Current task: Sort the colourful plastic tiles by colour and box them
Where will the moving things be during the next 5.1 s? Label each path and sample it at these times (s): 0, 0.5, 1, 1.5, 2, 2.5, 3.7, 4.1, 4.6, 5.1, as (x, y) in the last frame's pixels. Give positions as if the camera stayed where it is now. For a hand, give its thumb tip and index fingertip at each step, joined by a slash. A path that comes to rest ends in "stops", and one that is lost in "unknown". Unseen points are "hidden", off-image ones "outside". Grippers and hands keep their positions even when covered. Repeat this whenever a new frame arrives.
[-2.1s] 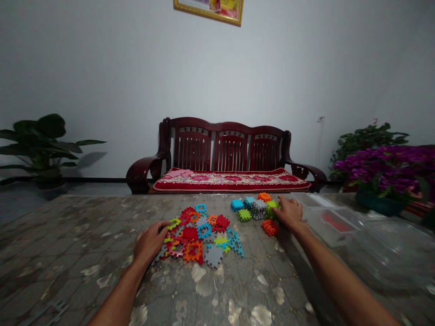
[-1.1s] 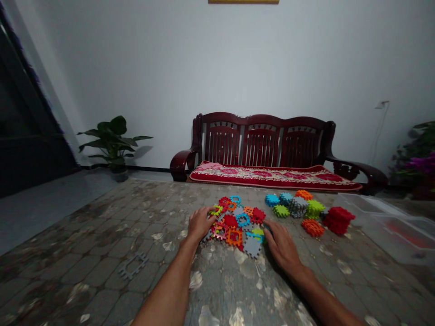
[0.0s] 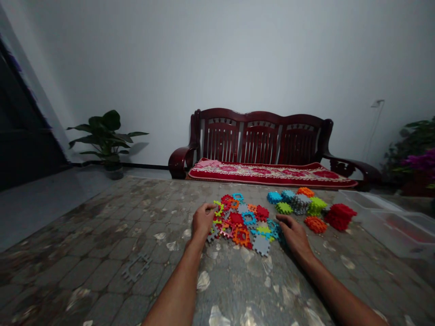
lime green open-frame tile: (218, 208) (217, 207) (218, 207) (220, 209) (233, 208) (243, 211) (328, 196) (319, 199) stops
left hand: (211, 211)/(215, 207) (211, 210)/(214, 205) (212, 212)/(214, 203) (213, 210)/(216, 204) (227, 208)/(229, 203) (237, 212)/(238, 208) (204, 210)/(205, 205) stops
right hand: (280, 222)/(275, 216) (282, 222)/(277, 218) (283, 222)/(277, 218) (284, 222)/(277, 218) (282, 223)/(275, 218) (261, 226)/(257, 214) (325, 199)/(333, 190) (319, 201)/(325, 192) (317, 203)/(320, 192) (306, 207)/(300, 199)

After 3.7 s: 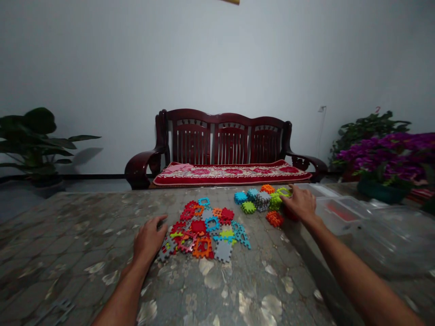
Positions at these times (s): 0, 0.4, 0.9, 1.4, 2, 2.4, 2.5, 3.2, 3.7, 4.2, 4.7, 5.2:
lime green open-frame tile: (284, 192) (278, 195) (275, 196) (276, 196) (276, 196) (276, 196) (276, 196) (276, 196) (276, 196) (276, 196) hidden hidden
lime green solid tile: (226, 234) (226, 234) (226, 234) (226, 234) (226, 234) (226, 234) (227, 234) (238, 225) (239, 225) (249, 207) (277, 192) (277, 195)
right hand: (282, 195)/(288, 186) (277, 197)/(282, 188) (276, 200)/(279, 189) (266, 205)/(261, 197) (238, 245)/(226, 230) (235, 244)/(225, 228) (235, 243)/(225, 226) (243, 232)/(242, 214) (243, 231)/(243, 214) (249, 212)/(253, 201) (278, 195)/(285, 185) (273, 196)/(274, 189)

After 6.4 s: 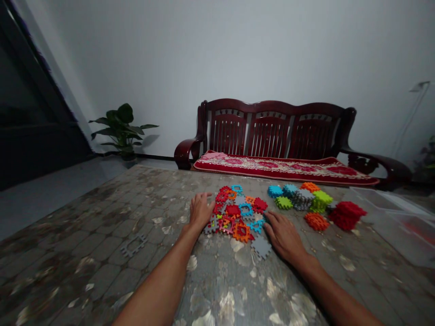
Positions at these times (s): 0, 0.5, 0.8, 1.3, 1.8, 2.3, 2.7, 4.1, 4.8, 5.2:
lime green open-frame tile: (219, 216) (220, 218) (226, 215) (244, 214) (244, 214) (244, 214) (242, 215) (267, 207) (282, 203) (329, 191)
grey lattice tile: (211, 225) (207, 228) (204, 230) (200, 230) stops
left hand: (212, 202)/(211, 197) (217, 233)/(217, 217) (224, 220)/(222, 214) (198, 202)/(200, 195) stops
right hand: (266, 224)/(263, 215) (266, 224)/(262, 215) (265, 224)/(262, 215) (266, 224)/(262, 214) (265, 226)/(259, 218) (261, 220)/(253, 213) (247, 215)/(241, 207) (269, 214)/(270, 203) (283, 210)/(283, 199) (323, 193)/(335, 185)

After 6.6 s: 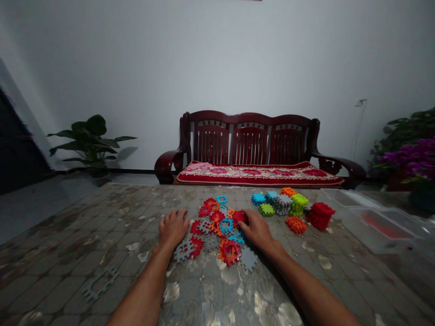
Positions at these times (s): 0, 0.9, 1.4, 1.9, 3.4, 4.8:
red solid tile: (239, 216) (321, 201) (323, 206) stops
grey solid tile: (248, 260) (248, 260) (248, 260) (248, 260) (249, 255) (274, 210)
right hand: (240, 220)/(240, 211) (318, 205)/(327, 199) (319, 207)/(332, 201) (288, 217)/(284, 209) (253, 262)/(246, 235) (279, 218)/(280, 204)

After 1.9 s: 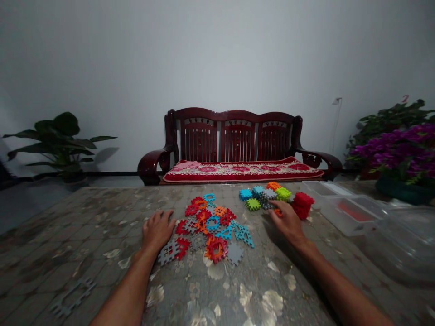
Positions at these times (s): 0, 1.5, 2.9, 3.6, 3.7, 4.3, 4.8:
grey solid tile: (235, 254) (235, 250) (259, 205) (268, 192) stops
right hand: (272, 210)/(269, 203) (239, 256)/(232, 231) (264, 212)/(265, 198) (273, 194)/(275, 184) (270, 196)/(270, 187) (237, 230)/(235, 223) (237, 229)/(232, 222)

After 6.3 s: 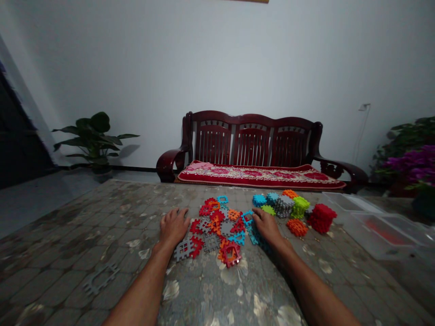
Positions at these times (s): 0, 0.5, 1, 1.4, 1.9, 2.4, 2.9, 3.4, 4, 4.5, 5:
blue open-frame tile: (249, 216) (247, 218) (248, 217) (250, 211) (258, 195) stops
grey lattice tile: (184, 249) (184, 249) (184, 249) (184, 249) (184, 249) (184, 249) (184, 249) (184, 249) (184, 249) (184, 249) (205, 250)
left hand: (186, 217)/(186, 210) (186, 217)/(186, 210) (186, 217)/(186, 210) (186, 217)/(185, 210) (186, 218)/(185, 210) (186, 217)/(186, 210) (186, 218)/(186, 210) (186, 218)/(186, 210) (204, 215)/(203, 210) (211, 220)/(210, 208) (206, 274)/(213, 228)
right hand: (253, 215)/(248, 211) (248, 223)/(248, 215) (249, 222)/(249, 214) (253, 216)/(255, 206) (258, 198)/(262, 192) (255, 199)/(258, 197) (242, 230)/(235, 224) (246, 226)/(241, 220) (247, 208)/(240, 207) (247, 210)/(241, 210) (243, 213)/(238, 212)

